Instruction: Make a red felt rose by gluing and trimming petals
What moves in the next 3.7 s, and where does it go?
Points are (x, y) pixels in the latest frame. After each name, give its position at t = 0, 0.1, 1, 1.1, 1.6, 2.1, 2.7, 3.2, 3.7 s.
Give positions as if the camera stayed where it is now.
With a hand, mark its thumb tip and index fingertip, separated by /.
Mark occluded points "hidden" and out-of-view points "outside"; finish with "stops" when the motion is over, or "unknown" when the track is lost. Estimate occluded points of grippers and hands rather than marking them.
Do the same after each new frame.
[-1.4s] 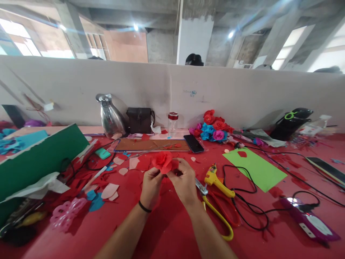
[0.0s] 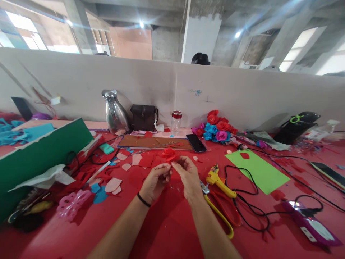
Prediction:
red felt rose: (169, 155) (171, 155) (164, 160) (165, 162) (163, 160) (164, 156) (167, 159) stops
right hand: (173, 163)/(176, 161) (172, 164)/(176, 161) (185, 160)/(182, 159) (186, 159)/(183, 157) (192, 157)/(189, 158) (171, 164)/(171, 161) (170, 167)/(171, 164) stops

